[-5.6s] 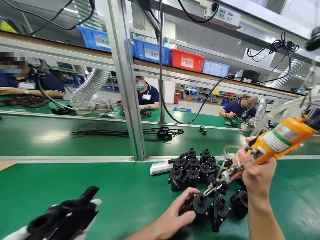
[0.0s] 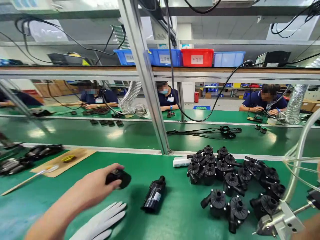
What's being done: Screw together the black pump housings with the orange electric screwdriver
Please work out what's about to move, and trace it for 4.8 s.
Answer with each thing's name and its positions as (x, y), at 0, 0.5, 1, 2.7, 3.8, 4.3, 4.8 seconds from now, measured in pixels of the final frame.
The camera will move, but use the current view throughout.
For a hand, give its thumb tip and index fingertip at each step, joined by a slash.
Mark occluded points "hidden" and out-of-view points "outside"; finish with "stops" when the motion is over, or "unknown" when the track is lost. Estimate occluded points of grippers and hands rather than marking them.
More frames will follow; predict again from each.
orange electric screwdriver: hidden outside (278, 139) (287, 149) (235, 157) (275, 154) hidden
black pump housing: (218, 202) (210, 203) (210, 204) (213, 197) (211, 222) (210, 212) (209, 206)
left hand: (119, 178)/(126, 171) (216, 206)/(217, 195) (214, 207)/(215, 196) (222, 223)/(222, 188) outside/(228, 198) outside/(217, 191) (206, 210)/(212, 200)

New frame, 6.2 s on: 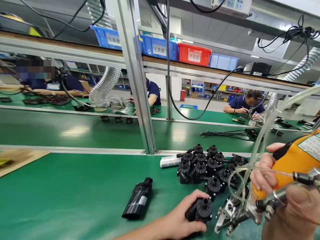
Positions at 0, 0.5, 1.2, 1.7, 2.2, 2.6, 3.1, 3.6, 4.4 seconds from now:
orange electric screwdriver: hidden hidden (234, 154) (316, 148) outside (308, 142) (267, 138) (248, 138) (290, 153)
black pump housing: (202, 211) (198, 209) (195, 213) (206, 226) (220, 225) stops
black pump housing: (185, 172) (185, 172) (185, 172) (185, 172) (185, 169) (188, 194) (195, 198) (197, 200) (199, 203)
left hand: (205, 236)/(207, 201) (209, 234)/(209, 202) (209, 232)/(213, 200) outside/(209, 209) (185, 174)/(184, 166) (192, 196)/(190, 182) (202, 211)/(201, 195) (203, 211)/(200, 195) (206, 220)/(204, 192)

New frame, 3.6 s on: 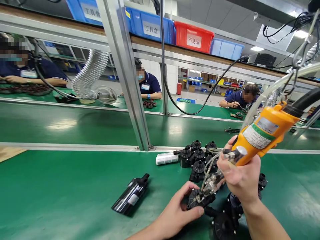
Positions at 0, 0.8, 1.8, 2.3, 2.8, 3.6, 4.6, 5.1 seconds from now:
orange electric screwdriver: (258, 137) (311, 156) (261, 143) (252, 147) (226, 145) outside (246, 132) (224, 137)
black pump housing: (197, 201) (198, 204) (193, 207) (194, 209) (195, 211) (198, 215) stops
black pump housing: (198, 170) (198, 170) (198, 170) (198, 170) (198, 169) (197, 169) (194, 190) (198, 191)
left hand: (203, 211)/(199, 193) (206, 220)/(203, 190) (209, 217)/(207, 196) (209, 218)/(208, 195) unknown
right hand: (216, 159)/(229, 144) (277, 164)/(277, 141) (216, 178)/(227, 144) (199, 181)/(217, 152) (185, 180)/(200, 154) (304, 143)/(299, 134) (207, 159)/(220, 135) (187, 168)/(202, 148)

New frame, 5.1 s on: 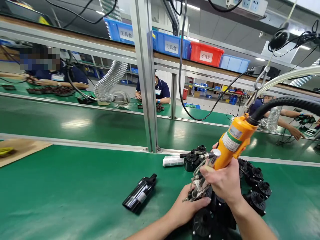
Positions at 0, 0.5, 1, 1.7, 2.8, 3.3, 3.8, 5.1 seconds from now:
orange electric screwdriver: (231, 142) outside (310, 136) (305, 137) (303, 140) outside outside (310, 145)
black pump housing: (202, 193) (222, 193) hidden hidden hidden hidden (223, 190) (223, 190)
black pump housing: (233, 180) (233, 180) (238, 182) (239, 180) (247, 183) (250, 184) (250, 184) (240, 192)
left hand: (211, 199)/(212, 186) (221, 174)/(222, 168) (238, 188)/(235, 183) (237, 187)/(234, 183) (238, 198)/(240, 179) unknown
right hand: (198, 168)/(211, 150) outside (278, 144)/(283, 136) (273, 149)/(280, 139) (273, 147)/(281, 141) outside outside (270, 161)/(277, 143)

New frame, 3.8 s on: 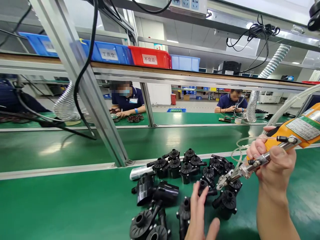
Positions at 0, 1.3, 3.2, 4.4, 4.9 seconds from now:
orange electric screwdriver: (295, 135) (244, 139) (276, 134) (246, 138) (305, 137)
black pump housing: (205, 188) (203, 198) (203, 185) stops
black pump housing: (226, 203) (226, 203) (219, 205) (216, 207) (223, 206)
left hand: (211, 213)/(205, 187) (213, 196)/(206, 182) (221, 216)/(216, 193) (220, 220)/(214, 194) (229, 226)/(223, 194)
right hand: (264, 143)/(268, 133) (208, 163)/(222, 141) (247, 156)/(250, 140) (222, 163)/(231, 150) (276, 161)/(271, 142)

